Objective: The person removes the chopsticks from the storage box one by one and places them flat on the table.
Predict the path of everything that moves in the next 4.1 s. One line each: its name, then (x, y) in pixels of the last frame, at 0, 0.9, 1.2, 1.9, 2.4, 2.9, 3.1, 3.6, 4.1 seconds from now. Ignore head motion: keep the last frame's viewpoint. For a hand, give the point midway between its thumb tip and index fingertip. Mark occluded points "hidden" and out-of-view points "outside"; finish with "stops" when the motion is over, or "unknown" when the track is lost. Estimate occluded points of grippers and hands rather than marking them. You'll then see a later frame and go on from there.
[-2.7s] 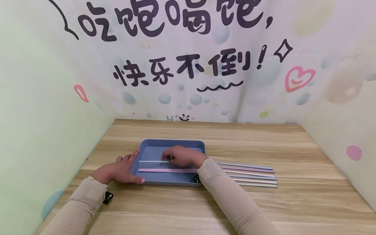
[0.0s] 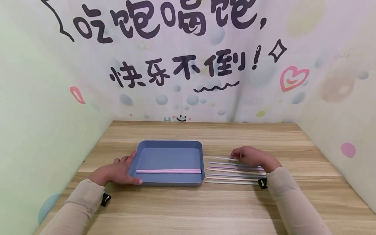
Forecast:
right hand: (236, 158) (234, 160) (231, 157) (202, 151) (180, 153) (169, 157) (167, 161) (165, 167) (165, 167)

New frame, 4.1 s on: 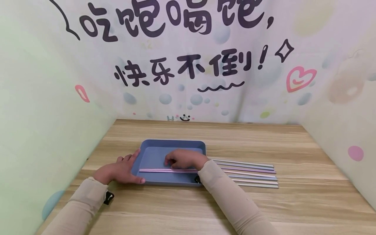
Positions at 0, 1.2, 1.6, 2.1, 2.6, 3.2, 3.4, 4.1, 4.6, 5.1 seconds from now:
pink chopstick: (172, 170) (171, 168) (171, 166) (167, 162) (170, 155) (192, 152) (202, 152) (234, 155) (240, 158) (241, 160)
right hand: (168, 167) (166, 167) (166, 165) (165, 161) (168, 154) (188, 151) (198, 151) (230, 154) (235, 157) (235, 159)

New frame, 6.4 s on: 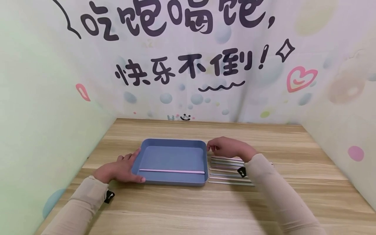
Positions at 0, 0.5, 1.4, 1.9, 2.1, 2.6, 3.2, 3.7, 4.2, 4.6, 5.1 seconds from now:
pink chopstick: (172, 171) (172, 171) (172, 171) (172, 171) (172, 171) (172, 169) (172, 165) (173, 158) (184, 156) (202, 153) (224, 153)
right hand: (210, 151) (187, 156) (169, 169) (169, 173) (169, 172) (169, 169) (169, 165) (172, 158) (182, 155) (199, 152) (221, 153)

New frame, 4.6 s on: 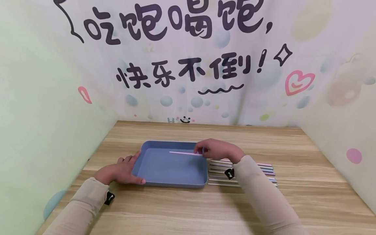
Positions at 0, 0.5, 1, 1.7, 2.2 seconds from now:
pink chopstick: (201, 155) (223, 155) (238, 156) (240, 158) (240, 159)
right hand: (199, 154) (220, 155) (235, 155) (235, 158) (235, 159)

